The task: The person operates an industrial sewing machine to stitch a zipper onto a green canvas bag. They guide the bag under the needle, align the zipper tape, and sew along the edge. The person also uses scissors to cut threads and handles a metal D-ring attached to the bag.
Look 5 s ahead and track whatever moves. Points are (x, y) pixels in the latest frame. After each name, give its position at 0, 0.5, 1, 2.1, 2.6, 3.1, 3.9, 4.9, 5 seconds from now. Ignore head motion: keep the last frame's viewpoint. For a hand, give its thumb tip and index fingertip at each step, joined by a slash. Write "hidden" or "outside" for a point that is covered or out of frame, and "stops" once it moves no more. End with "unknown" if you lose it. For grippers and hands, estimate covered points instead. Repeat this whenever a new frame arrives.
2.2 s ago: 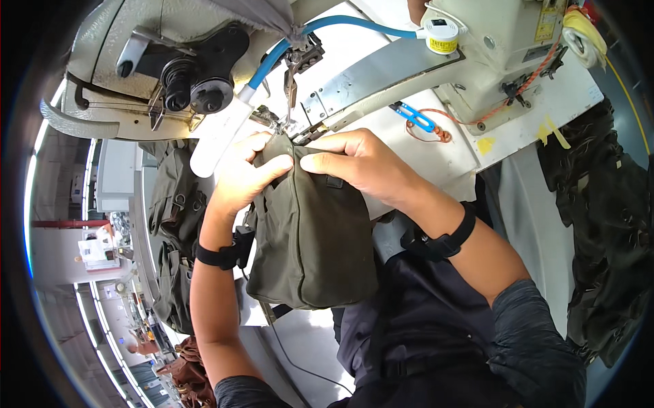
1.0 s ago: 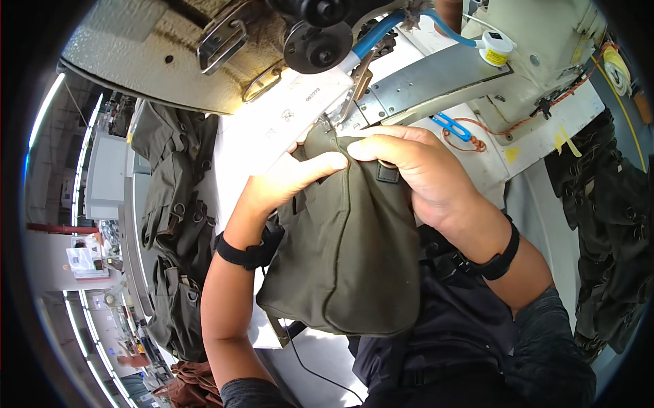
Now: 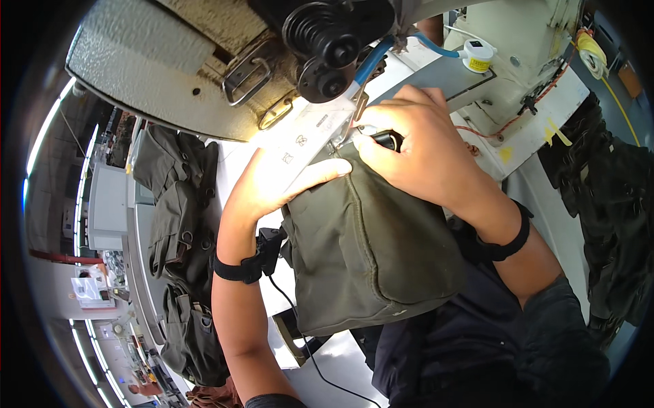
olive green canvas bag: (368, 243) (365, 241) (367, 242) (317, 240) (313, 204) (307, 189) (316, 199) (306, 193) (311, 198)
left hand: (329, 178)/(322, 154) (322, 172)/(317, 147) (321, 172)/(319, 144) (266, 165)/(265, 139) (344, 227)/(323, 164) (350, 222)/(336, 164) (343, 218)/(327, 164) (352, 192)/(319, 160) (349, 182)/(325, 162)
right hand: (364, 139)/(362, 128) (357, 146)/(350, 135) (365, 134)/(372, 136) (364, 177)/(370, 170) (355, 183)/(355, 192) (349, 142)/(359, 177) (350, 183)/(332, 174) (359, 168)/(351, 174) (368, 176)/(361, 171)

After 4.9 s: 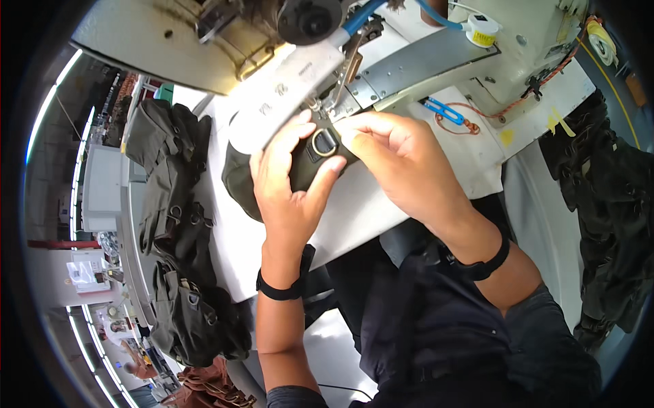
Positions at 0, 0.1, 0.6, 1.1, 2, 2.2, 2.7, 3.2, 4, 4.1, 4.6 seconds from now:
olive green canvas bag: (296, 161) (302, 166) (292, 155) (295, 159) (301, 154) (297, 151) (295, 154) (292, 143) (283, 140) (284, 138) (281, 136)
left hand: (345, 163)/(311, 127) (342, 152)/(318, 129) (331, 151)/(323, 144) (326, 142)/(317, 139) (304, 124)/(298, 118) (334, 171)/(335, 142) (338, 178)/(333, 145) (327, 166)/(326, 129) (323, 161)/(329, 128) stops
right hand: (354, 136)/(345, 143) (363, 145)/(356, 140) (351, 164)/(354, 170) (350, 152)/(353, 163) (360, 153)/(355, 146) (366, 158)/(363, 150) (357, 149)/(365, 172) (347, 120)/(356, 141) (351, 103)/(358, 94) (352, 104)/(360, 98) (350, 99)/(355, 95)

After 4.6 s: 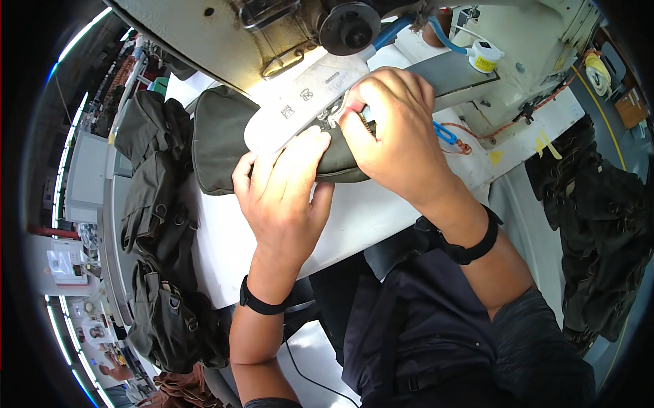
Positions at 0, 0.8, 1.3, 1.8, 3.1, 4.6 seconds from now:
olive green canvas bag: (278, 143) (274, 139) (278, 150) (332, 115) (328, 117) (321, 115)
left hand: (316, 175)/(326, 141) (315, 172)/(323, 140) (353, 202)/(330, 150) (342, 149)/(307, 120) (325, 163)/(331, 149) (311, 148)/(308, 137)
right hand: (350, 112)/(356, 109) (347, 107)/(355, 109) (349, 106)/(356, 108) (354, 141)/(355, 136) (366, 158)/(356, 150) (331, 157)/(326, 167)

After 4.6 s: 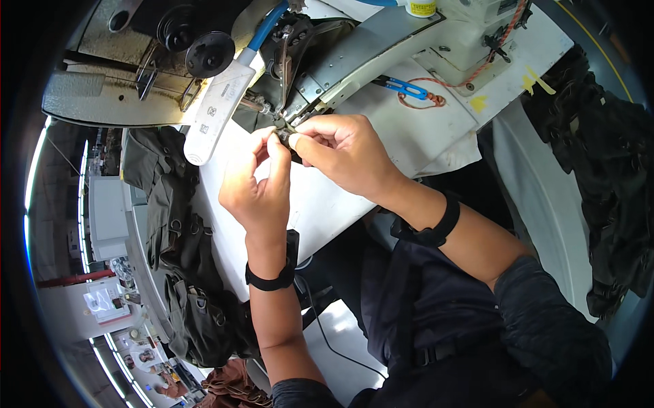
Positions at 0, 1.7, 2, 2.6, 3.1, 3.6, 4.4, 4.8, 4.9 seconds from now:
left hand: (277, 139)/(270, 131) (287, 152)/(285, 136) (290, 154)/(287, 133) (297, 153)/(291, 138) (294, 147)/(282, 136) (288, 142)/(283, 133) (279, 136)/(276, 125) stops
right hand: (297, 142)/(297, 152) (301, 141)/(303, 158) (305, 145)/(302, 157) (311, 133)/(310, 160) (298, 131)/(298, 146) (299, 126)/(295, 141) (344, 151)/(337, 145) stops

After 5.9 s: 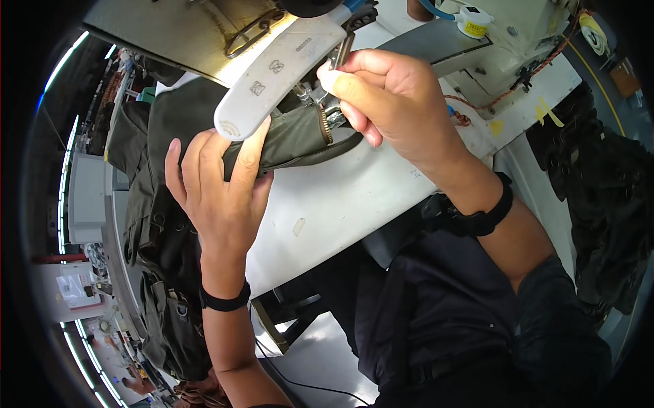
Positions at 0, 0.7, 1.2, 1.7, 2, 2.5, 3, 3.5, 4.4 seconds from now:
olive green canvas bag: (250, 133) (236, 149) (273, 189) (326, 229) (323, 235) (316, 229) (305, 219) (316, 214) (325, 250)
left hand: (251, 168)/(260, 121) (227, 187)/(232, 136) (217, 169)/(202, 109) (291, 126)/(295, 125) (297, 121)/(302, 118) (295, 113)/(302, 107) (283, 94)/(295, 84) (273, 78)/(283, 70) (372, 264)/(384, 267)
right hand: (331, 81)/(323, 89) (370, 134)/(348, 126) (365, 154)/(316, 191) (347, 164)/(339, 179) (347, 171)/(363, 193) (352, 174)/(347, 184) (341, 148)/(338, 158) (370, 155)/(360, 170) (397, 238)/(398, 261)

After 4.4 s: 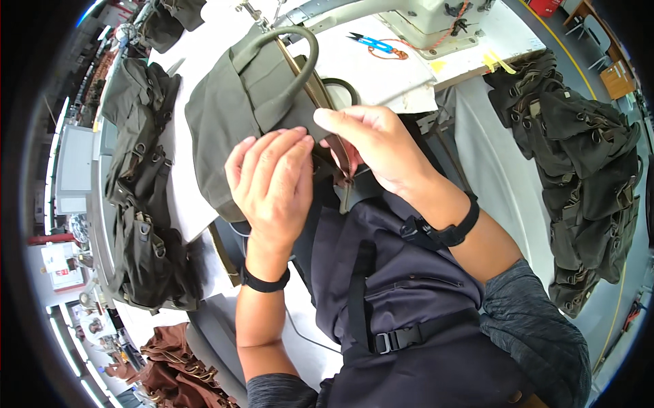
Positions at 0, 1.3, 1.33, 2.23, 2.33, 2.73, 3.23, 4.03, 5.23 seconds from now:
olive green canvas bag: (261, 122) (267, 97) (266, 95) (257, 85) (258, 80) (249, 73) (249, 66) (234, 71) (224, 70)
left hand: (303, 146)/(309, 140) (291, 138)/(257, 88) (313, 138)/(275, 82) (326, 125)/(276, 82) (322, 117)/(276, 77) (307, 97)/(268, 62) (302, 89)/(267, 58) (282, 88)/(268, 54) (266, 62)/(263, 50)
right hand: (321, 117)/(327, 145) (313, 124)/(302, 145) (313, 122)/(302, 144) (309, 121)/(311, 148) (307, 113)/(311, 142) (299, 95)/(296, 120) (294, 82)/(297, 106) (280, 51)/(281, 70) (277, 44)/(271, 55)

